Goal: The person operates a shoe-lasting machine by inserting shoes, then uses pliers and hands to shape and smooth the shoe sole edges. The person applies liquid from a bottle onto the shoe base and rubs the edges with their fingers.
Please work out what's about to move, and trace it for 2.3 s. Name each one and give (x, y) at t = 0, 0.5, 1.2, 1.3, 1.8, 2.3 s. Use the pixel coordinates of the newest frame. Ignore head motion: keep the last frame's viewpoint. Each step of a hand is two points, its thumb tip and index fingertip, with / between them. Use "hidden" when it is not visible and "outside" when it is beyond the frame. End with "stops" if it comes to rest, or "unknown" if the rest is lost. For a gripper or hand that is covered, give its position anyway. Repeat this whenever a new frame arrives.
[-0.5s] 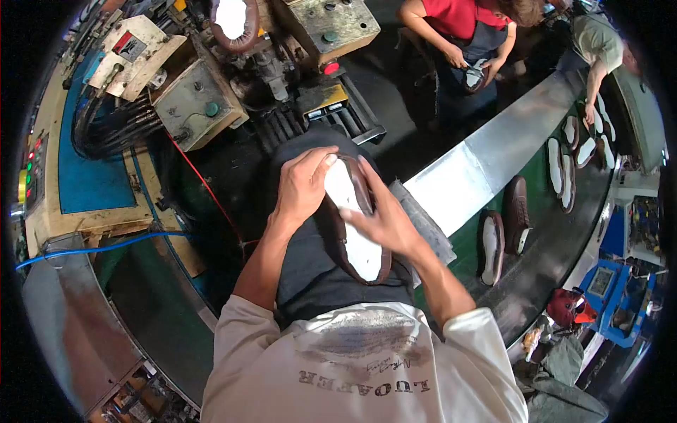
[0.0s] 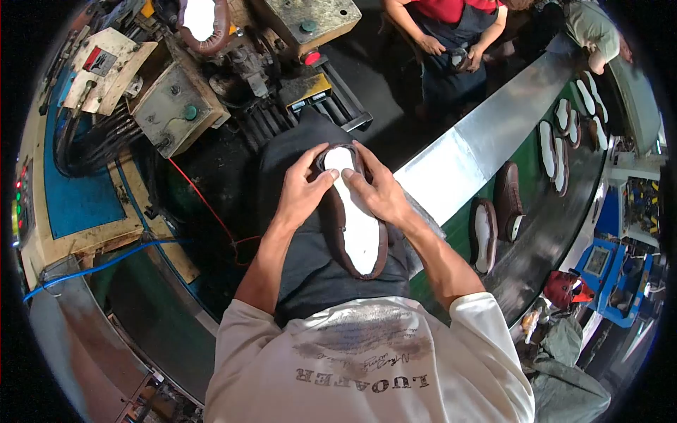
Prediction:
brown leather shoe with white insole: (354, 211) (358, 212) (349, 210) (350, 208) (346, 197) (334, 180)
left hand: (333, 173)/(329, 147) (334, 195)/(335, 151) (314, 173)/(327, 144) (313, 168)/(327, 146) (325, 164)/(314, 151) (297, 147)/(298, 140)
right hand: (347, 176)/(359, 146) (362, 185)/(367, 154) (372, 167)/(355, 154) (368, 161)/(351, 150) (350, 260)/(338, 211) (354, 246)/(338, 221)

